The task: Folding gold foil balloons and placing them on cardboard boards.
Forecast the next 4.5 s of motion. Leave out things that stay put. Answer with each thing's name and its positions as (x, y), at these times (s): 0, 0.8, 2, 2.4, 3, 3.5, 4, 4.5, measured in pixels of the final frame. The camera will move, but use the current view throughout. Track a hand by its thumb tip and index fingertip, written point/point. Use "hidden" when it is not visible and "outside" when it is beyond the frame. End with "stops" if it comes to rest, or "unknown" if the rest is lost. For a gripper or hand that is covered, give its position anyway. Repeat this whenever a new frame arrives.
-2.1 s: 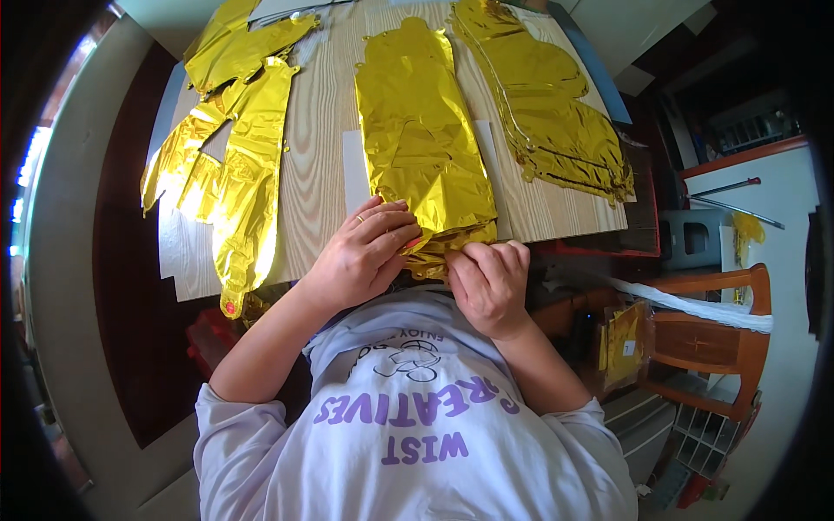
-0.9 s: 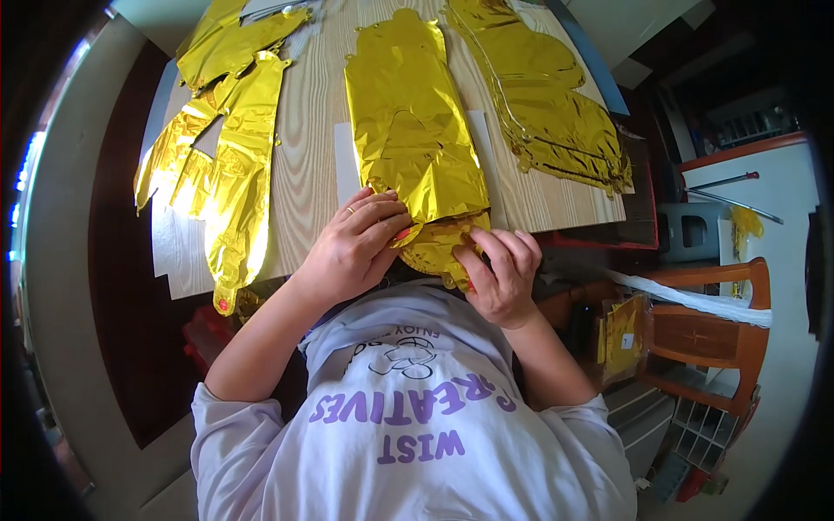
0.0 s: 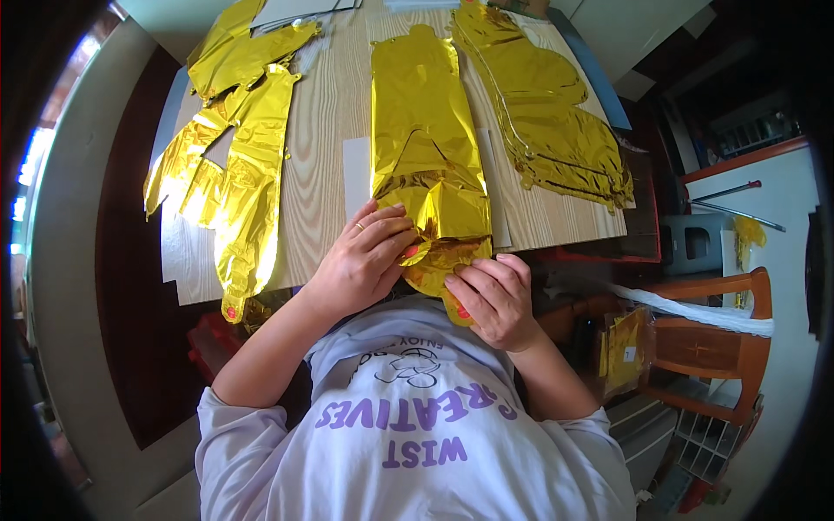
folded gold foil balloons: (427, 156) (429, 157) (431, 162) (427, 157) (424, 145) (422, 138) (420, 141) (417, 144)
left hand: (401, 260)/(415, 231) (399, 256)/(413, 232) (402, 268)/(411, 225) (406, 221)/(406, 164) (444, 230)/(423, 161) stops
right hand: (461, 298)/(452, 276) (472, 285)/(459, 286) (486, 268)/(479, 288) (478, 206)/(477, 165) (470, 77)/(470, 73) (399, 58)/(411, 52) (409, 53)/(415, 52) (397, 56)/(403, 56)

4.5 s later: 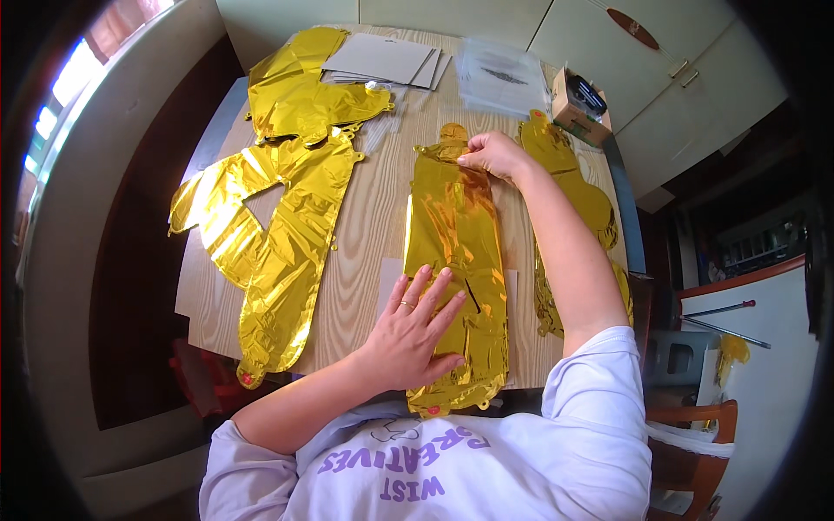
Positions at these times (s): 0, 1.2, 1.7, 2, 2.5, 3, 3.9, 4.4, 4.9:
folded gold foil balloons: (456, 264) (460, 269) (458, 280) (453, 283) (456, 284) (452, 285) (453, 286) (449, 313) (450, 311)
left hand: (461, 359)/(460, 293) (463, 353)/(461, 286) (420, 299)/(433, 269) (405, 300)/(416, 259) (401, 300)/(414, 259) (396, 297)/(409, 258) (439, 250)/(456, 226) (404, 372)/(415, 340) (403, 391)/(411, 367)
right hand: (458, 159)/(463, 160) (465, 164)/(485, 161) (484, 316)/(494, 270) (476, 336)/(493, 281) (481, 367)/(496, 314) (490, 353)/(493, 312) (491, 354)/(496, 311) (484, 375)/(488, 339) (481, 387)/(485, 354)

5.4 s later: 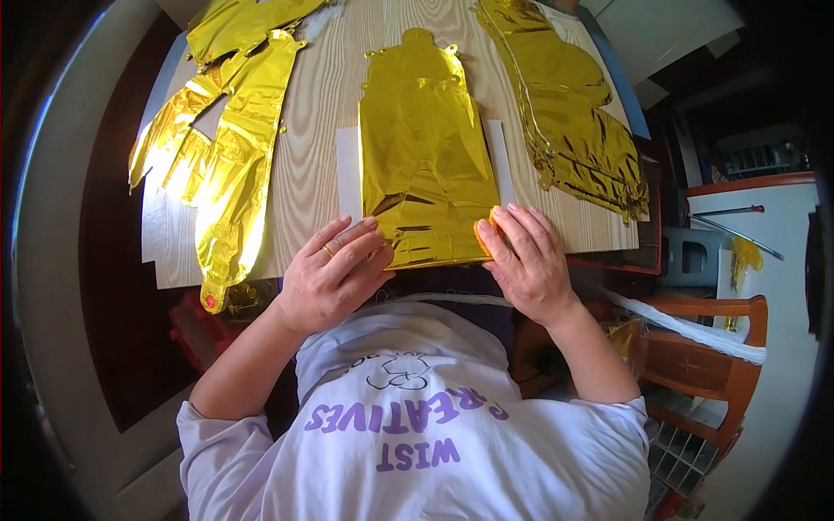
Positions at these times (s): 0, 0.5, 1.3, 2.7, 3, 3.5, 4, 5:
folded gold foil balloons: (425, 169) (424, 170) (430, 169) (431, 128) (433, 128) (445, 135) (427, 126) (424, 127)
grey cardboard board: (425, 188) (425, 188) (425, 188) (425, 188) (425, 188) (425, 188) (425, 188) (425, 162)
left hand: (385, 276)/(388, 252) (384, 275)/(379, 241) (381, 267)/(388, 245) (360, 245)/(385, 213) (398, 228)/(419, 182) (427, 157)/(445, 99) (418, 88)/(426, 39) (456, 242)/(438, 152)
right hand: (488, 263)/(479, 224) (491, 256)/(487, 225) (504, 242)/(503, 228) (430, 277)/(403, 224) (433, 278)/(402, 232) (436, 272)/(396, 232) (432, 267)/(392, 229) (483, 98)/(492, 96)

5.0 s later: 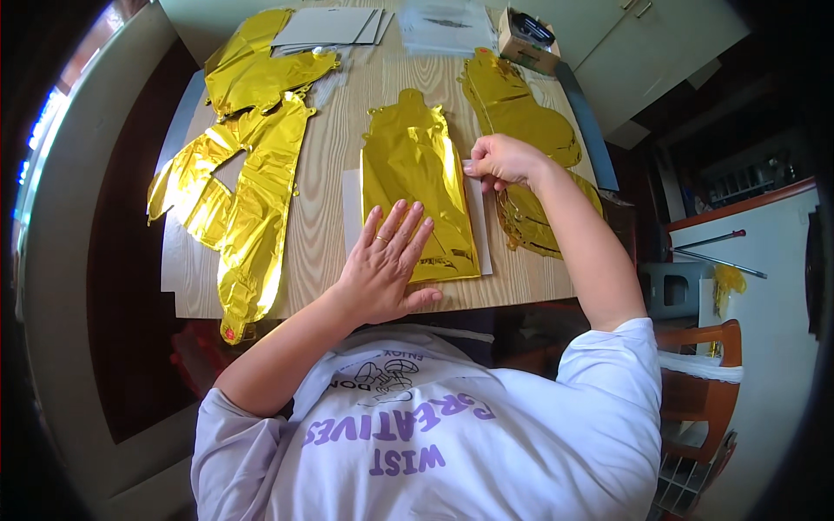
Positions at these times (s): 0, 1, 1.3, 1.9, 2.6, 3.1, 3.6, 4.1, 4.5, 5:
folded gold foil balloons: (416, 198) (408, 233) (416, 224) (421, 227) (425, 231) (412, 290) (405, 341) (414, 369) (414, 397) (406, 404)
grey cardboard board: (416, 221) (443, 277) (425, 273) (425, 277) (424, 282) (412, 341) (404, 389) (411, 412) (412, 412) (406, 406)
left hand: (439, 294)/(426, 220) (415, 322)/(420, 260) (436, 323)/(432, 249) (389, 305)/(385, 250) (410, 309)/(407, 247) (346, 341)/(314, 287) (364, 351)/(321, 276) (357, 377)/(365, 342) (362, 386)/(364, 361) (344, 355)/(342, 362)
right hand: (466, 168)/(474, 165) (486, 210)/(496, 205) (483, 211)/(492, 202) (441, 305)/(449, 247) (492, 315)/(502, 315) (464, 355)/(456, 340) (469, 361)/(461, 322) (473, 374)/(489, 335) (479, 389)/(479, 370) (475, 368)/(473, 358)

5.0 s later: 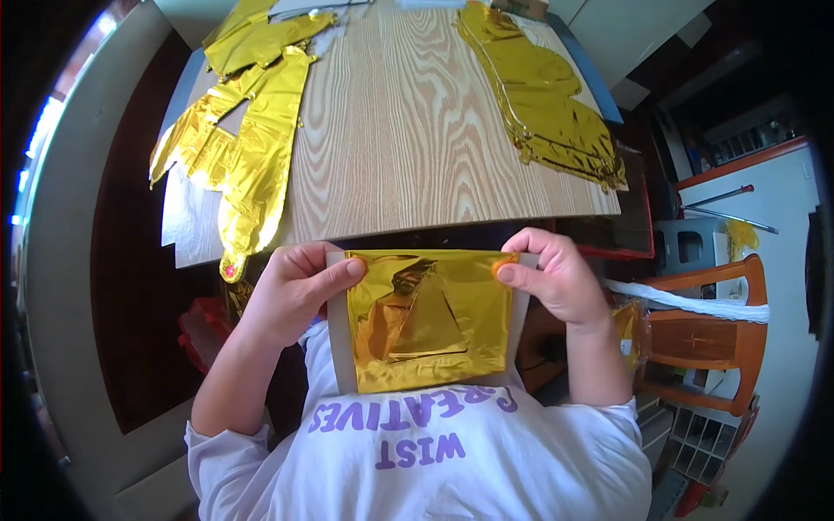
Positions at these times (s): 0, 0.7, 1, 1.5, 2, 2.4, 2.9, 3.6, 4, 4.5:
folded gold foil balloons: (427, 319) (438, 180) (439, 184) (441, 193) (429, 202) (430, 205) (432, 202) (450, 191) (441, 198) (461, 163)
grey cardboard board: (427, 324) (433, 196) (434, 201) (437, 208) (430, 213) (430, 215) (433, 211) (449, 200) (440, 211) (452, 181)
left hand: (352, 263)/(351, 276) (428, 187)/(419, 127) (434, 203)/(427, 141) (431, 208)/(427, 146) (418, 148)/(410, 142) (425, 150)/(414, 164) (414, 158)/(403, 166) (398, 150)/(389, 163) (384, 174)/(379, 169) (379, 137)/(352, 65)
right hand: (502, 268)/(499, 261) (473, 147)/(487, 136) (490, 220)/(497, 177) (499, 227)/(509, 250) (491, 227)/(483, 230) (502, 227)/(493, 215) (507, 220)/(499, 217) (517, 217)/(509, 210) (517, 222)/(507, 216) (547, 223)/(546, 199)

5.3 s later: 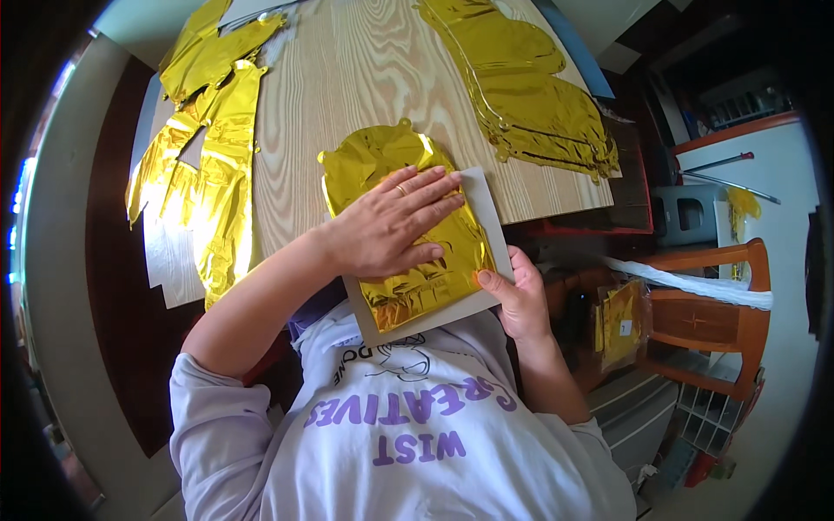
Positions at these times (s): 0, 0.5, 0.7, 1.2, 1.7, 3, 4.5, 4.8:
folded gold foil balloons: (410, 234) (409, 236) (417, 231) (425, 226) (408, 234) (415, 240) (416, 223) (413, 222)
grey cardboard board: (417, 257) (419, 256) (423, 254) (433, 252) (415, 266) (419, 254) (419, 235) (416, 233)
left hand: (439, 252)/(463, 195) (418, 213)/(440, 191) (426, 206)/(445, 185) (432, 203)/(444, 176) (422, 195)/(455, 159) (347, 203)/(325, 186) (405, 286)/(423, 198) (407, 281)/(419, 199)
right hand: (481, 271)/(483, 250) (485, 269)/(478, 248) (482, 277)/(478, 251) (489, 279)/(487, 248) (488, 288)/(488, 259) (481, 263)/(476, 245) (482, 247)/(481, 234) (480, 246)/(484, 231)

